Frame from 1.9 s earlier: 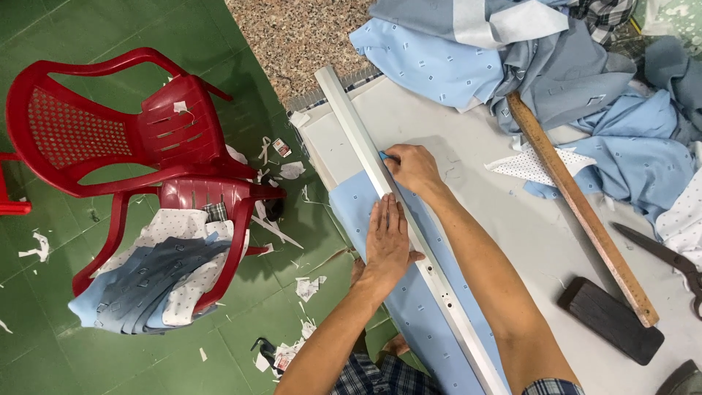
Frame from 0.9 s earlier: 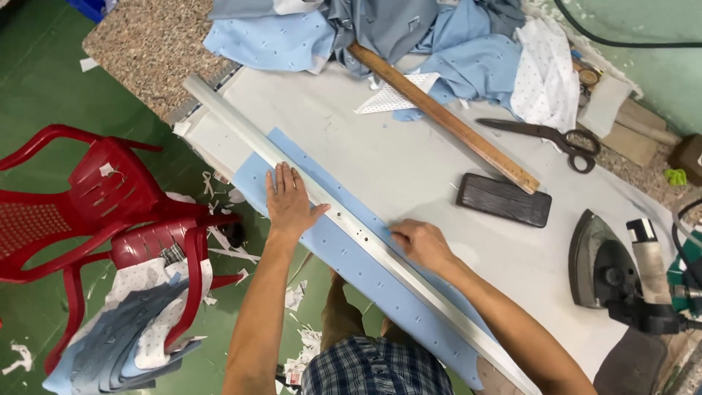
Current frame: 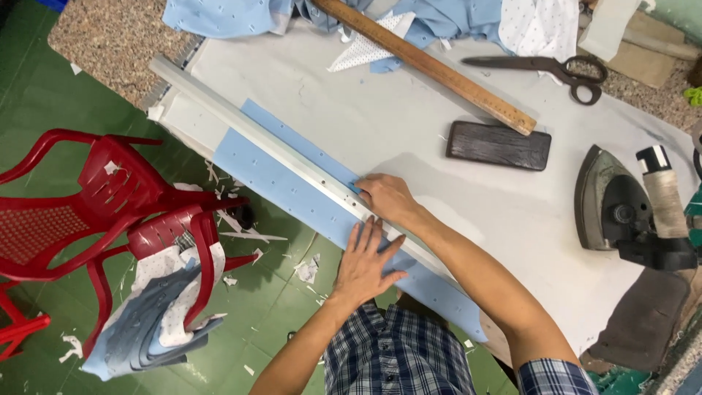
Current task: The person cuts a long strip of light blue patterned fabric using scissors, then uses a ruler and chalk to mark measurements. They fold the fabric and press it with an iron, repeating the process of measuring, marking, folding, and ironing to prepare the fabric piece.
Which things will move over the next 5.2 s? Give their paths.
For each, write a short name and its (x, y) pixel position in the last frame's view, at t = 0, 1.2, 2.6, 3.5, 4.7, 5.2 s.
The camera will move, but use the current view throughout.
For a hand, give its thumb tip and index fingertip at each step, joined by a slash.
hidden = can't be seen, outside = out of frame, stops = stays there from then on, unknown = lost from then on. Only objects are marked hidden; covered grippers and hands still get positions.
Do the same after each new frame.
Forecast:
long metal ruler: (324, 184) (329, 188) (332, 187) (346, 193) (326, 190) (616, 301)
blue tailor's chalk: (356, 185) (439, 243) (449, 252) (538, 246) (541, 225) (541, 225)
left hand: (410, 274)/(403, 237) (495, 341)/(489, 302) (504, 343)/(498, 305) (491, 333)/(491, 305) (351, 203)/(345, 199) outside
right hand: (361, 193)/(358, 190) (449, 252)/(440, 245) (462, 265)/(455, 258) (548, 260)/(548, 246) (451, 324)/(464, 321) outside

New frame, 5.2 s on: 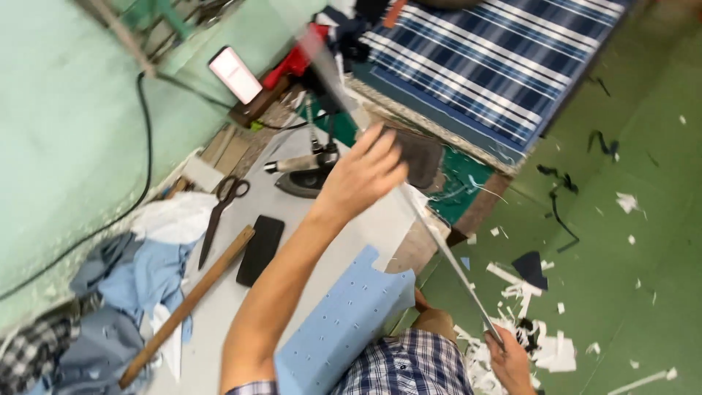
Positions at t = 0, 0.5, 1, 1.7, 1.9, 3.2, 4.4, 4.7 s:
long metal ruler: (389, 167) (449, 58) outside (357, 17) stops
blue tailor's chalk: (324, 220) (324, 220) (324, 220) (324, 220) (324, 220) (326, 218) (168, 349) (168, 349)
long light blue fabric strip: (340, 324) (340, 324) (340, 324) (340, 324) (340, 324) outside (51, 365) (51, 365)
left hand: (399, 156)/(394, 169) (411, 148)/(409, 128) (415, 22)/(404, 10) (329, 225)/(323, 215) (291, 310)/(277, 299) outside outside outside
right hand: (488, 339)/(486, 325) (423, 124)/(424, 125) (357, 6)/(359, 5) (341, 233)/(334, 230) (316, 287)/(307, 280) (331, 227)/(329, 208) outside/(155, 392) outside

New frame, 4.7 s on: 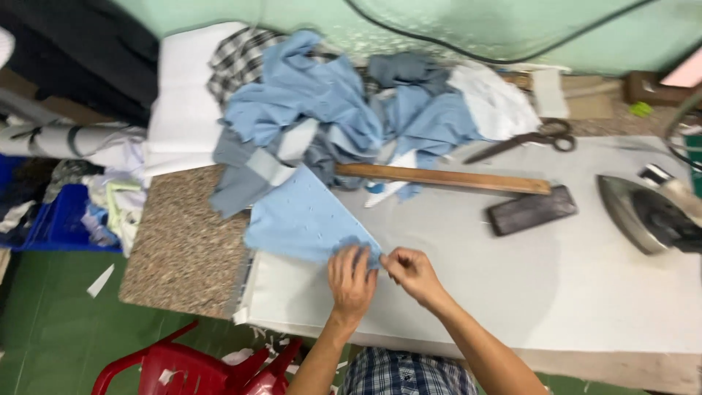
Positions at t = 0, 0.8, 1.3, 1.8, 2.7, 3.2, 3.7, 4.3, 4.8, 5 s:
light blue fabric piece with white band: (307, 219) (504, 367) (481, 309) (467, 312) (473, 321) stops
black rectangular block: (532, 210) (532, 210) (532, 210) (532, 210) (532, 206) (509, 251) (305, 270) (303, 271) (477, 312) (512, 262)
steam iron: (655, 211) (655, 211) (655, 211) (655, 211) (660, 214) (669, 244) (477, 310) (456, 303) (619, 300) (645, 272)
left hand: (378, 266)/(368, 248) (394, 300)/(395, 313) (468, 372)/(464, 336) (432, 359)/(412, 330) (562, 235)/(545, 202) (525, 273)/(524, 245) (318, 283)/(305, 266) (319, 285)/(304, 268) (484, 334)/(505, 312) (517, 280)/(539, 263)
right hand: (380, 259)/(386, 273) (564, 346)/(563, 352) (518, 363)/(523, 334) (523, 374)/(530, 341) outside/(699, 213) (665, 222)/(678, 221) (450, 328)/(463, 309) (423, 300)/(445, 295) (609, 287)/(625, 285) (637, 255)/(654, 250)

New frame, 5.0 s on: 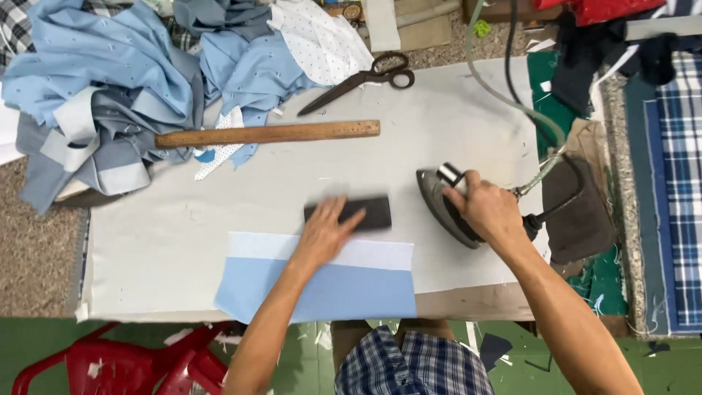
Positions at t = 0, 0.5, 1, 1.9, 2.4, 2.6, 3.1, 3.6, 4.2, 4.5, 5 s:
black rectangular block: (348, 215) (339, 162) stops
left hand: (352, 233)/(365, 213) (243, 305)/(214, 308) (214, 309)/(191, 308) (281, 252)/(278, 252) (264, 263)/(275, 250) (332, 274)/(332, 259) (356, 289)/(343, 257) (404, 298)/(386, 260) (399, 298)/(385, 259) (392, 293)/(375, 255) (390, 289)/(376, 257)
right hand: (447, 191)/(469, 183) (437, 249)/(446, 228) (395, 324)/(399, 299) (388, 254)/(388, 232) (394, 260)/(391, 261) (395, 263)/(390, 262) (400, 271)/(389, 266) (400, 277)/(389, 267) (403, 301)/(394, 269) (403, 302)/(394, 269) (384, 305)/(374, 272)

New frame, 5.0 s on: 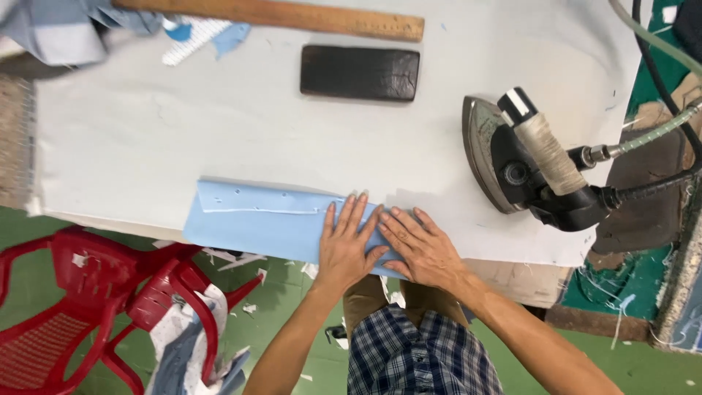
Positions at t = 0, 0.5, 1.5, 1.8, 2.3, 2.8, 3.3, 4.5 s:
wooden ruler: (274, 13) (274, 15) (320, 325) (329, 325) (333, 323) (333, 321) (208, 211) (181, 73)
left hand: (392, 248)/(382, 207) (309, 42)/(314, 7) (343, 300)/(329, 282) (349, 302)/(335, 283) (352, 301)/(338, 282) (352, 300)/(338, 282) (245, 187)/(226, 164) (401, 255)/(387, 213)
right hand: (381, 265)/(377, 225) (380, 257)/(379, 221) (377, 257)/(376, 220) (378, 256)/(377, 220) (379, 255)/(378, 220) (380, 255)/(378, 220) (379, 255)/(376, 221) (426, 255)/(426, 227)

